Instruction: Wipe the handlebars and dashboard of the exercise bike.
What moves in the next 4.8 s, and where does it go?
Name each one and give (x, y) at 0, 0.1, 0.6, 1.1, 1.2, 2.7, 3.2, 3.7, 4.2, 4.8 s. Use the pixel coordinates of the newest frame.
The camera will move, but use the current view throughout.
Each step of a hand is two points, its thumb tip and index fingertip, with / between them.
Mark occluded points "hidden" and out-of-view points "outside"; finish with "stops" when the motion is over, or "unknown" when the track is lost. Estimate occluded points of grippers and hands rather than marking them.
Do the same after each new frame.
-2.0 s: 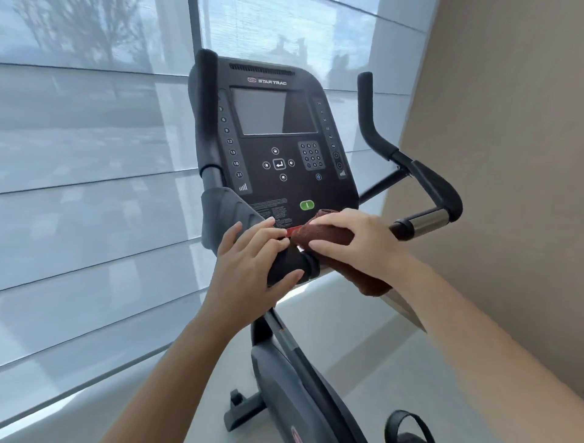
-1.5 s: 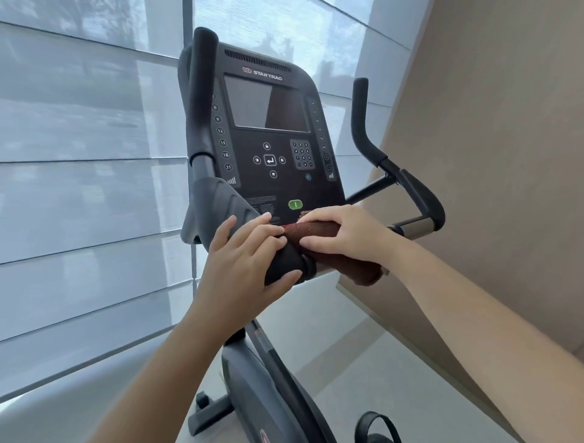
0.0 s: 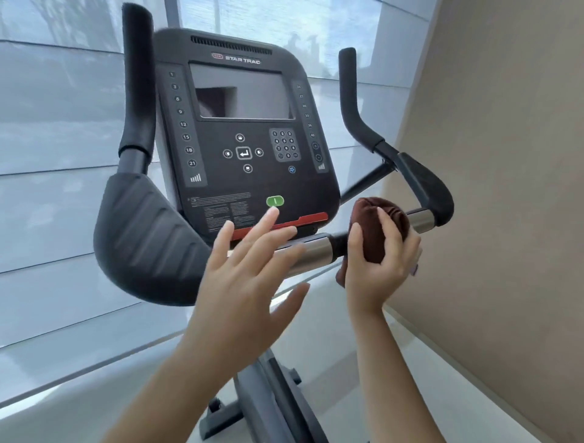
brown towel: (374, 234) (355, 236) (367, 227) (409, 219) (426, 215) (456, 217) (435, 226) (355, 317) hidden hidden
left hand: (303, 280)/(298, 254) (314, 271)/(309, 248) (322, 256)/(316, 247) (370, 245)/(363, 235) (367, 245)/(362, 235) (374, 240)/(375, 228) (379, 243)/(379, 229) (281, 364)/(287, 325) outside unknown
right hand: (356, 220)/(372, 210) (338, 225)/(350, 210) (343, 220)/(342, 199) (389, 209)/(384, 191) (407, 202)/(407, 186) (443, 204)/(457, 198) (420, 212)/(440, 200) (332, 291)/(356, 262) outside unknown

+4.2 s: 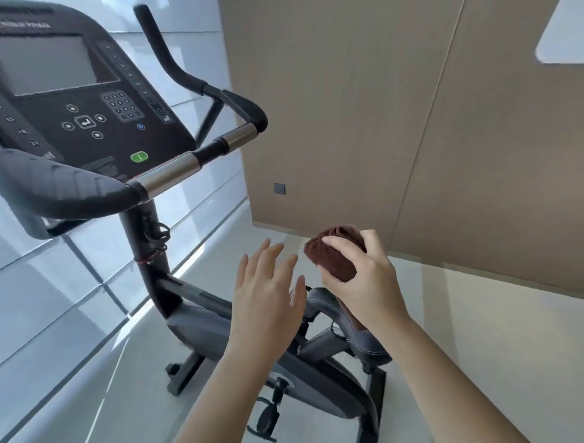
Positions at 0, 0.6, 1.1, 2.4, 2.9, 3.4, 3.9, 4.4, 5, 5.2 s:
brown towel: (339, 263) outside (564, 186) (333, 127) (245, 104) (248, 104) (262, 109) (233, 91) (266, 114) (269, 117)
left hand: (297, 283)/(291, 262) outside/(581, 256) (508, 208)/(506, 195) (322, 146)/(315, 137) (250, 133)/(243, 127) (254, 127)/(243, 128) stops
right hand: (319, 266)/(323, 238) outside (546, 186)/(550, 168) (328, 131)/(322, 116) (236, 101)/(227, 89) (241, 105)/(231, 93) (260, 116)/(249, 106) (229, 94)/(219, 82) (258, 116)/(258, 102) (260, 119)/(262, 104)

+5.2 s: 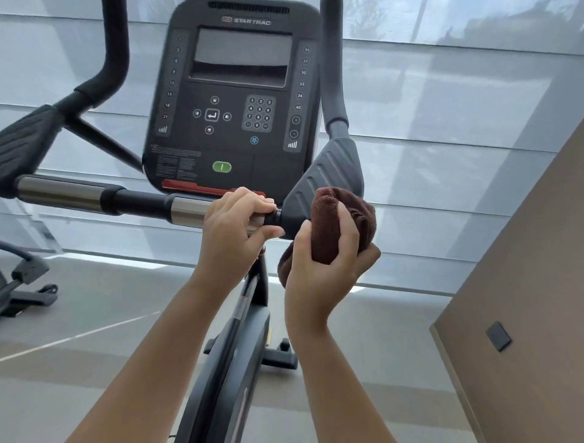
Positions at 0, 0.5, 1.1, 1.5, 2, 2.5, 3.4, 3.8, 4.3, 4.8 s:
brown towel: (332, 232) (384, 219) (381, 131) (355, 105) (347, 66) (350, 48) (346, 60) (351, 101) (368, 138) (367, 138)
left hand: (282, 229)/(270, 212) (291, 215)/(275, 210) (339, 114)/(334, 91) (330, 121)/(328, 103) (334, 115)/(334, 96) (328, 120)/(332, 102) (326, 120)/(326, 109) (324, 124)/(323, 113) (324, 124)/(323, 114) (323, 126)/(329, 104)
right hand: (304, 222)/(337, 200) (367, 204)/(394, 177) (363, 124)/(382, 93) (337, 102)/(344, 79) (333, 71)/(337, 46) (335, 46)/(341, 18) (327, 62)/(321, 36) (327, 94)/(322, 79) (343, 136)/(337, 115) (349, 129)/(353, 106)

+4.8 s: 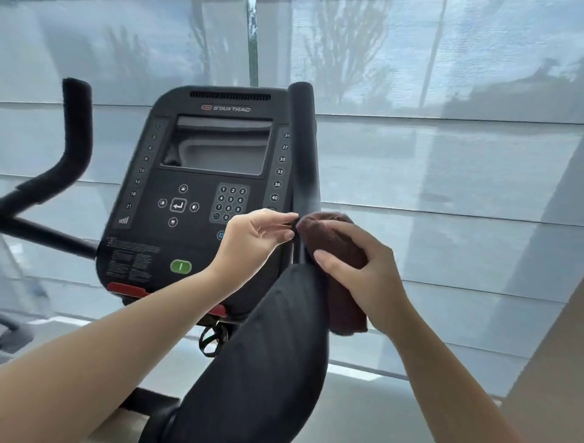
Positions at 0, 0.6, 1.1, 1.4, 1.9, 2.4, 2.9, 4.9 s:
brown towel: (339, 266) (385, 255) (348, 205) (344, 180) (323, 152) (319, 139) (321, 125) (345, 223)
left hand: (289, 235)/(296, 209) (314, 233)/(308, 203) (318, 227)/(308, 209) (325, 210)/(308, 198) (306, 215)/(309, 200) (305, 215)/(296, 203) (320, 195)/(307, 198) (310, 211)/(295, 200)
right hand: (314, 251)/(317, 223) (367, 244)/(370, 217) (331, 201)/(341, 173) (331, 174)/(339, 149) (321, 148)/(319, 125) (321, 132)/(315, 110) (327, 114)/(322, 86) (336, 204)/(319, 198)

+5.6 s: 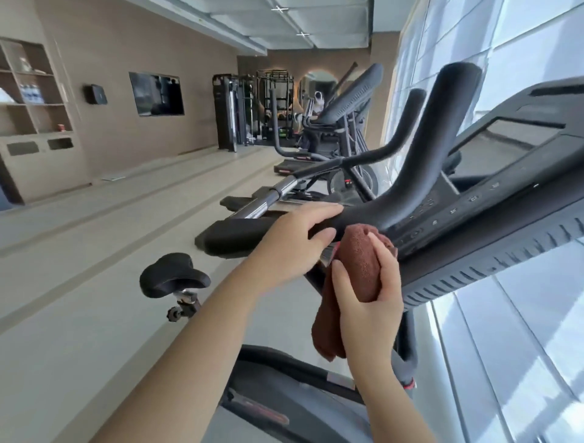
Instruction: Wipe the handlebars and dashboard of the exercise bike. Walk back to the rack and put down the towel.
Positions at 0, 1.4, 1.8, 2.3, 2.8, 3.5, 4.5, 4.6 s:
brown towel: (352, 283) (57, 253) (14, 226) outside (17, 162) outside (10, 134) (6, 133)
left hand: (331, 226)/(345, 198) (5, 279)/(0, 267) outside outside outside outside (2, 137)/(0, 135) outside
right hand: (332, 263)/(363, 233) (38, 254)/(33, 236) outside outside (9, 162)/(7, 153) outside (5, 134)/(4, 129) (1, 132)/outside

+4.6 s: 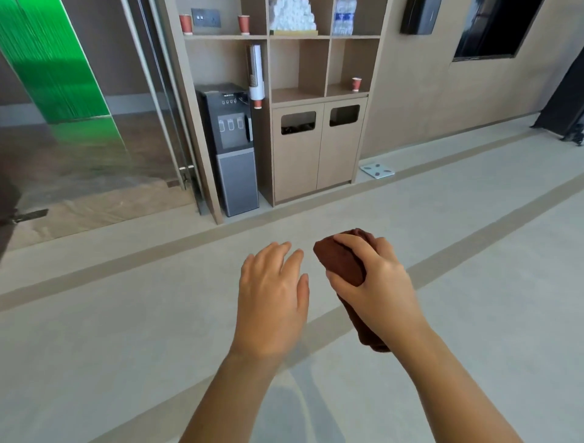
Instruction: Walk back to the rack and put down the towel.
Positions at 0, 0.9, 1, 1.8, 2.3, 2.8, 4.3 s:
brown towel: (351, 279) (296, 103) (291, 99) (246, 57) (231, 28) (209, 30) (192, 29)
left hand: (303, 273)/(299, 249) (276, 110)/(273, 101) (271, 107)/(268, 98) (234, 57)/(232, 52) (218, 31)/(215, 25) (200, 30)/(196, 23) (189, 35)/(181, 24)
right hand: (327, 268)/(331, 234) (287, 101)/(288, 88) (282, 98)/(282, 85) (239, 56)/(239, 45) (226, 28)/(224, 17) (202, 25)/(200, 16) (192, 32)/(191, 22)

